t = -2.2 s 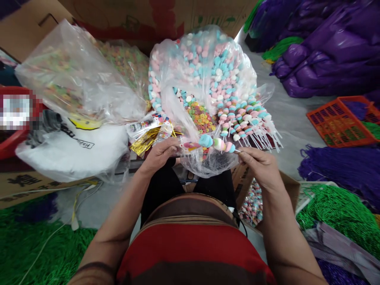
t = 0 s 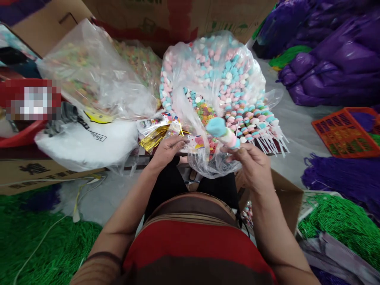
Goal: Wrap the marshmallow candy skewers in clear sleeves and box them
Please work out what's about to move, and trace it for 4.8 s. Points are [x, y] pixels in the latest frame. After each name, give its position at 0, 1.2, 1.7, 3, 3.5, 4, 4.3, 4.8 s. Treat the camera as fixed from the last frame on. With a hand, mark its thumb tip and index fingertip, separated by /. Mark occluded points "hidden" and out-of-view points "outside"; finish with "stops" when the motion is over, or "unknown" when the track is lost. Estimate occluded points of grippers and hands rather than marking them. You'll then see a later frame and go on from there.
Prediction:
pastel marshmallow skewer: [227, 135] [219, 146] [216, 151] [209, 155] [212, 149] [234, 135] [212, 141] [206, 141]
clear printed candy sleeve: [190, 144] [190, 146] [190, 149] [192, 154] [205, 144] [218, 111] [199, 109] [204, 114]
left hand: [186, 143]/[188, 144] [184, 147]/[187, 148] [188, 149]/[190, 150] [196, 162]/[202, 153] [206, 143]/[207, 146] [222, 140]/[201, 144] [219, 106]/[219, 83] [228, 114]/[215, 119]
right hand: [235, 149]/[229, 148] [243, 155]/[239, 154] [241, 158]/[239, 157] [234, 163]/[232, 164] [231, 161]/[225, 167] [243, 155]/[234, 160] [229, 161]/[221, 167] [216, 160]/[209, 166]

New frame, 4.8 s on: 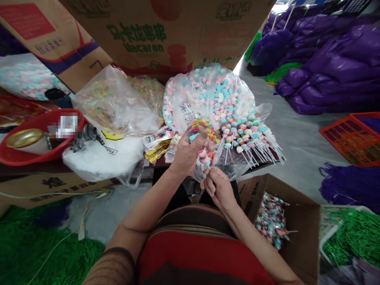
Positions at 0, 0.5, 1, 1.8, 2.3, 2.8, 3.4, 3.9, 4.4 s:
clear printed candy sleeve: [194, 128] [182, 133] [180, 137] [181, 138] [191, 127] [187, 135] [190, 136] [191, 129] [187, 139]
left hand: [210, 128]/[204, 132] [188, 132]/[196, 117] [176, 125]/[192, 121] [196, 129]/[195, 138] [198, 142]/[197, 120] [189, 128]/[189, 131] [198, 135]/[199, 137] [200, 144]/[205, 139] [196, 136]/[199, 143]
right hand: [211, 167]/[206, 173] [214, 169]/[209, 169] [216, 169]/[211, 180] [211, 173]/[208, 174] [216, 170]/[212, 174] [216, 169]/[212, 175] [212, 170]/[211, 174] [215, 169]/[211, 174] [212, 169]/[206, 176]

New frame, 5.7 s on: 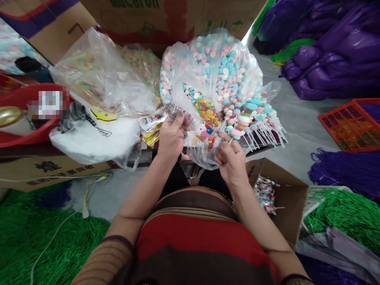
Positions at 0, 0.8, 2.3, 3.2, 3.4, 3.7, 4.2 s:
pastel marshmallow skewer: [239, 127] [225, 118] [242, 123] [222, 149] [220, 153] [217, 149] [218, 148]
clear printed candy sleeve: [191, 124] [189, 128] [198, 134] [194, 135] stops
left hand: [184, 108]/[181, 113] [172, 111]/[179, 125] [186, 116]/[188, 130] [185, 116]/[185, 131] [185, 117]/[186, 131] [183, 116]/[185, 128] [182, 117]/[182, 134]
right hand: [221, 140]/[220, 140] [216, 135]/[211, 139] [230, 144]/[227, 142] [235, 168]/[230, 172] [235, 166]/[232, 171] [236, 163]/[230, 163] [238, 164]/[232, 161]

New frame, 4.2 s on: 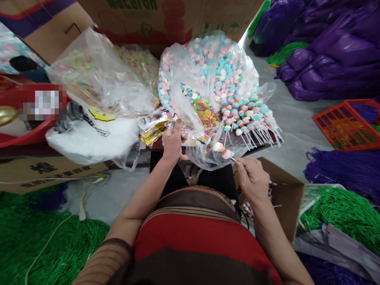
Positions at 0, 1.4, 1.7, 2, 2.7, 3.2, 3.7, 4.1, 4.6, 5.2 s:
pastel marshmallow skewer: [216, 146] [210, 145] [204, 146] [206, 140] [209, 143] [214, 141] [209, 138] [202, 121] [216, 117] [198, 121]
clear printed candy sleeve: [190, 135] [190, 133] [189, 134] [194, 115] [213, 117] [220, 119] [214, 109] [202, 120] [215, 116] [199, 121]
left hand: [180, 117]/[180, 133] [190, 123]/[184, 137] [189, 120]/[185, 131] [201, 124]/[199, 113] [237, 106]/[222, 110] [241, 111]/[224, 129] [229, 110]/[228, 98] [227, 122]/[218, 137] [219, 141]/[215, 146] [195, 130]/[207, 124]
right hand: [235, 162]/[229, 160] [221, 157]/[222, 162] [220, 157]/[216, 163] [217, 153]/[212, 160] [224, 156]/[212, 164] [221, 160]/[211, 160] [219, 156]/[208, 156] [215, 155]/[207, 156] [220, 151]/[213, 155] [213, 152]/[207, 158]

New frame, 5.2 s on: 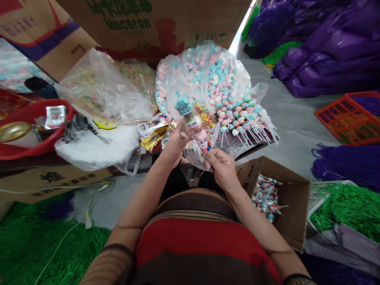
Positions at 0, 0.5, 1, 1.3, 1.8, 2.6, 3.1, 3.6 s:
pastel marshmallow skewer: [192, 124] [190, 126] [206, 147] [205, 134] [201, 127] [150, 123] [167, 123] [173, 122]
clear printed candy sleeve: [192, 124] [189, 125] [206, 148] [205, 134] [201, 127] [149, 122] [167, 122] [173, 119]
left hand: [185, 132]/[200, 127] [210, 136]/[214, 130] [207, 165]/[216, 175] [201, 145]/[203, 145] unknown
right hand: [207, 152]/[203, 159] [200, 153]/[199, 164] [210, 152]/[190, 145] [194, 131]/[193, 134] [188, 131]/[192, 133] [180, 130]/[181, 132] [171, 133]/[173, 137] [175, 135]/[175, 139]

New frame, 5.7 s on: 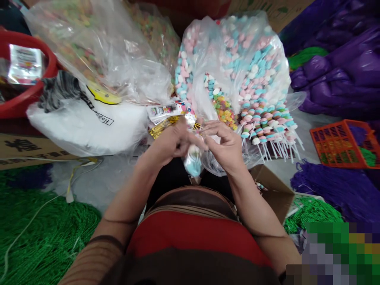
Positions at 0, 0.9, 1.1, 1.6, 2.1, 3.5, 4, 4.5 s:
pastel marshmallow skewer: [193, 154] [237, 176] [276, 190] hidden hidden hidden hidden hidden
clear printed candy sleeve: [193, 158] [238, 180] [274, 194] hidden hidden hidden hidden hidden
clear printed candy sleeve: [188, 132] [188, 132] [188, 132] [189, 131] [185, 131] [213, 139] [202, 137] [203, 137]
left hand: [184, 112]/[190, 144] [229, 172]/[237, 174] [227, 166]/[242, 164] [199, 137]/[203, 133] [193, 135]/[189, 132] [210, 143]/[204, 133] [217, 145]/[205, 154] [222, 154]/[214, 158]
right hand: [201, 134]/[201, 141] [252, 160]/[240, 161] [291, 178]/[281, 180] [299, 178]/[298, 175] [234, 155]/[228, 153] [220, 130]/[218, 130] [226, 146]/[224, 155] [230, 145]/[229, 161]

